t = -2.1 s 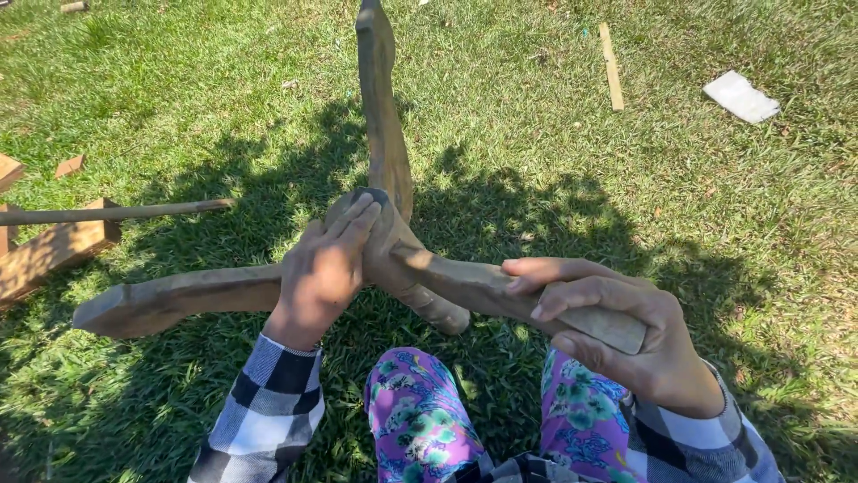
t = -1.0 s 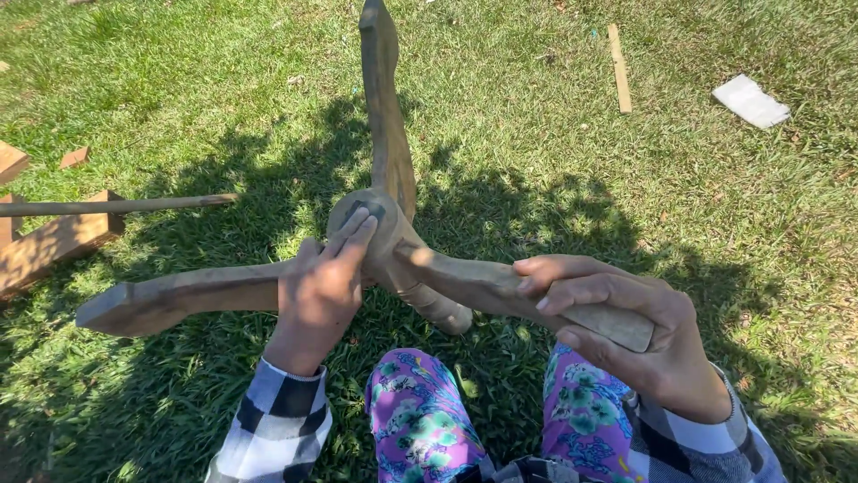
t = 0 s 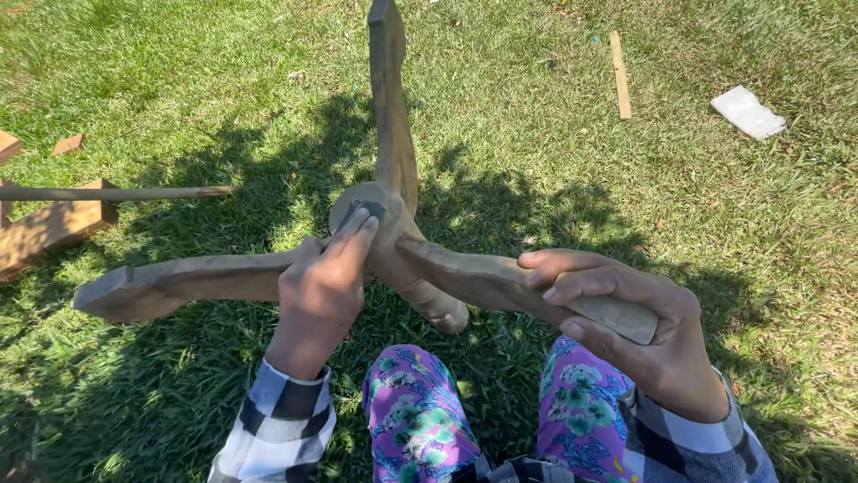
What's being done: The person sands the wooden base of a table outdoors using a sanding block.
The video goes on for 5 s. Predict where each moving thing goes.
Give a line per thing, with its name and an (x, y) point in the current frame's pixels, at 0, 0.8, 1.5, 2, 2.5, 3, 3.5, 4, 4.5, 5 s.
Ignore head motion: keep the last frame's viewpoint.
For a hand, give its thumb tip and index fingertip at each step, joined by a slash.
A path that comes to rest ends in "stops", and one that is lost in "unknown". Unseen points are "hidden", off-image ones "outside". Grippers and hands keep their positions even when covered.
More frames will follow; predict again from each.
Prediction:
three-legged wooden table base: (390, 246) (383, 251) (370, 267) (360, 246) (353, 259) (348, 282) (366, 274) (343, 279) (350, 271) (353, 271)
small dark sanding block: (366, 212) (337, 226) (335, 208) (453, 323) (445, 329) (438, 275) (441, 268) (446, 263) (495, 265) (466, 258)
left hand: (350, 259)/(370, 220) (327, 269)/(340, 230) (340, 249)/(341, 214) (439, 332)/(455, 320) (434, 330)/(447, 314) (450, 287)/(427, 260) (469, 289)/(434, 267) (484, 297)/(451, 270) (521, 305)/(505, 277) (491, 292)/(467, 262)
right hand: (564, 325)/(555, 302) (564, 328)/(552, 304) (577, 303)/(564, 269) (617, 210)/(589, 166) (600, 182)/(576, 150) (620, 245)/(584, 218) (642, 238)/(605, 213) (615, 292)/(586, 252) (631, 285)/(602, 249) (626, 286)/(602, 227)

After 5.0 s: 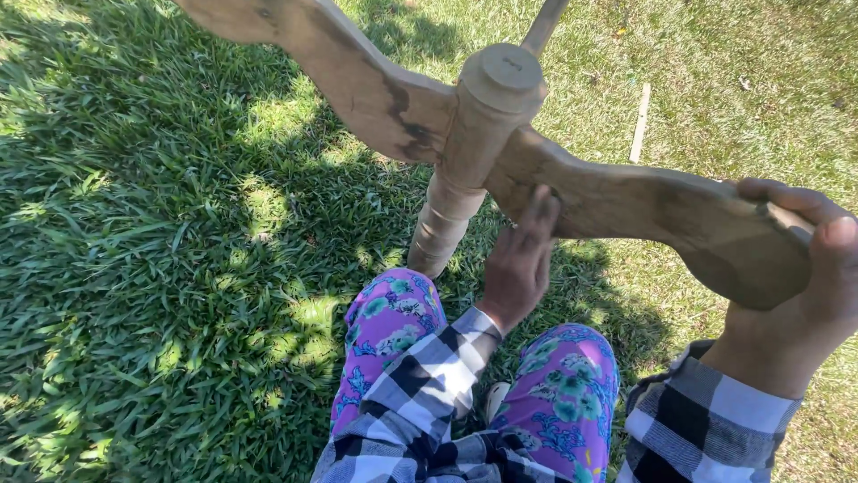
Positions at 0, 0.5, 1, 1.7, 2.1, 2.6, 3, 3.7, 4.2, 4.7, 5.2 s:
three-legged wooden table base: (480, 137) (477, 142) (474, 141) (497, 138) (514, 137) (522, 129) (520, 122) (517, 125) (512, 129) (517, 134) (524, 131)
small dark sanding block: (548, 197) (504, 203) (493, 207) (510, 199) (596, 223) (721, 245) (743, 242) (751, 236) (728, 202) (701, 211) (627, 197)
left hand: (548, 240)/(552, 200) (516, 235)/(505, 203) (518, 240)/(501, 206) (519, 230)/(509, 192) (592, 267)/(619, 230) (699, 272)/(762, 237) (723, 272)/(814, 256) (724, 275)/(812, 238) (712, 262)/(779, 218) (690, 259)/(743, 225) (628, 243)/(636, 194)
right hand: (823, 247)/(773, 206) (827, 241)/(779, 200) (826, 238)/(769, 194) outside/(796, 190) outside/(784, 174) outside/(795, 171) outside/(782, 157) (850, 195)/(766, 160) (831, 197)/(754, 171) (828, 207)/(751, 177) (831, 208)/(757, 175)

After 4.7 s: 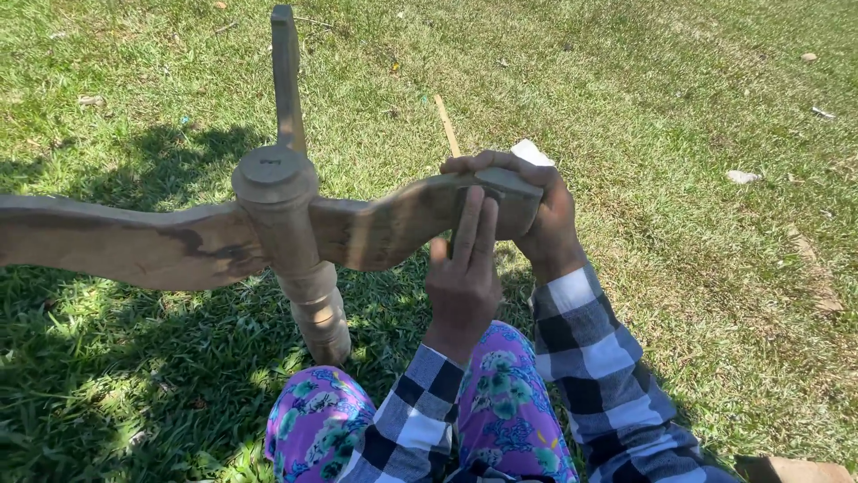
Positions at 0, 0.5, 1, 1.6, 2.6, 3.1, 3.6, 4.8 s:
small dark sanding block: (464, 205) (414, 220) (354, 247) (408, 193) (350, 243) (483, 226) (434, 201) (454, 198)
left hand: (483, 242)/(492, 202) (440, 253)/(418, 215) (377, 261)/(348, 236) (448, 233)/(435, 194) (373, 258)/(349, 233) (488, 259)/(502, 220) (456, 248)/(445, 204) (476, 243)/(492, 205)
right hand: (532, 159)/(475, 165) (533, 160)/(477, 162) (533, 164)/(478, 164) (529, 163)/(469, 168) (527, 168)/(471, 165) (511, 172)/(455, 173) (509, 175)/(454, 174) (513, 181)/(451, 180)

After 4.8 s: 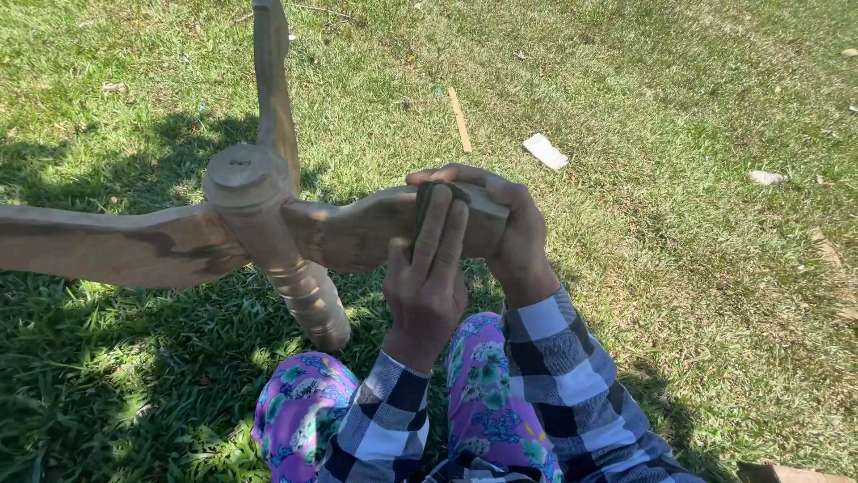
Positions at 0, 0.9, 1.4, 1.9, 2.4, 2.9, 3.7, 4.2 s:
three-legged wooden table base: (263, 229) (263, 227) (258, 227) (264, 227) (255, 236) (230, 249) (260, 238) (247, 243)
small dark sanding block: (434, 199) (363, 205) (441, 221) (450, 214) (349, 202) (290, 222) (319, 240) (324, 241)
left hand: (459, 246)/(473, 207) (396, 242)/(372, 205) (464, 259)/(461, 225) (468, 255)/(478, 220) (384, 240)/(357, 204) (327, 252)/(296, 222) (356, 273)/(324, 241) (354, 272)/(325, 241)
right hand: (497, 182)/(434, 179) (500, 173)/(440, 173) (498, 177)/(437, 178) (500, 178)/(435, 177) (501, 175)/(436, 175) (461, 198)/(440, 186) (492, 201)/(491, 202) (476, 207)/(474, 201)

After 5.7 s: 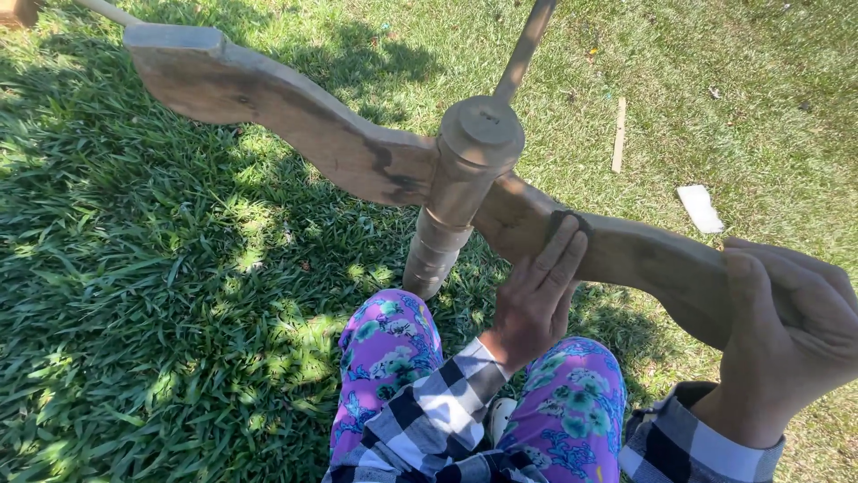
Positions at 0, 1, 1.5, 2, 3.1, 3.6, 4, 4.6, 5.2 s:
small dark sanding block: (564, 224) (568, 222) (514, 203) (508, 217) (476, 225) (476, 226) (500, 246) (490, 227) (531, 237)
left hand: (567, 271)/(572, 229) (569, 269)/(576, 229) (532, 247)/(521, 204) (529, 259)/(518, 218) (508, 258)/(479, 222) (509, 259)/(478, 222) (532, 280)/(504, 239) (520, 264)/(492, 224) (548, 287)/(536, 241)
right hand: (735, 264)/(744, 258) (742, 253)/(754, 247) (751, 250)/(757, 245) (749, 250)/(754, 244) (743, 244)/(741, 242) (741, 250)/(741, 246) (746, 242)/(750, 233) (749, 256)/(746, 248) (751, 252)/(753, 244)

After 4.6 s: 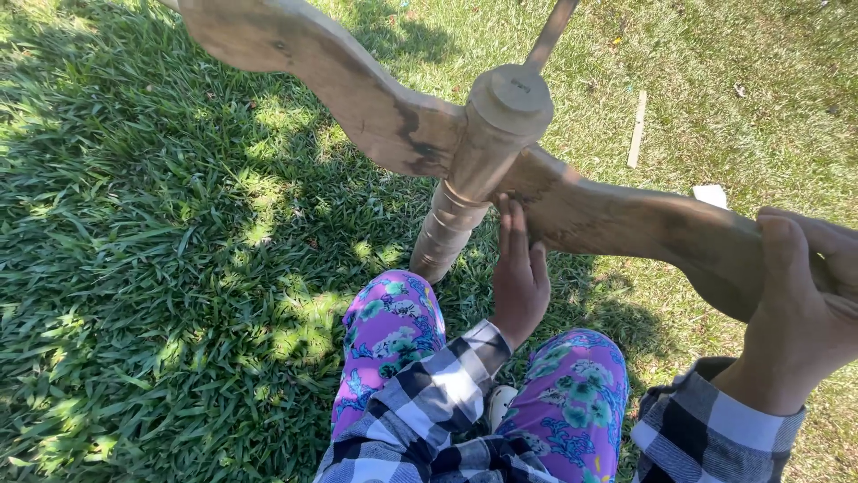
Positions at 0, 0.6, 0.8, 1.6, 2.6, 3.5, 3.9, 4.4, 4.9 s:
three-legged wooden table base: (484, 154) (485, 158) (488, 157) (482, 159) (486, 157) (488, 157) (527, 148) (610, 160) (628, 159)
small dark sanding block: (512, 205) (553, 215) (593, 240) (526, 183) (528, 181) (622, 246) (693, 254) (700, 199) (713, 205)
left hand: (540, 243)/(515, 201) (567, 266)/(558, 218) (588, 284)/(605, 245) (535, 232)/(530, 187) (538, 230)/(534, 181) (613, 295)/(648, 260) (687, 311)/(733, 277) (678, 264)/(715, 219) (675, 269)/(729, 229)
right hand: (773, 234)/(772, 226) (776, 229)/(780, 221) (779, 230)/(779, 223) (764, 231)/(771, 228) (765, 235)/(769, 230) (766, 213)/(771, 207) (776, 213)/(738, 184) (838, 187)/(702, 168) (799, 208)/(726, 180)

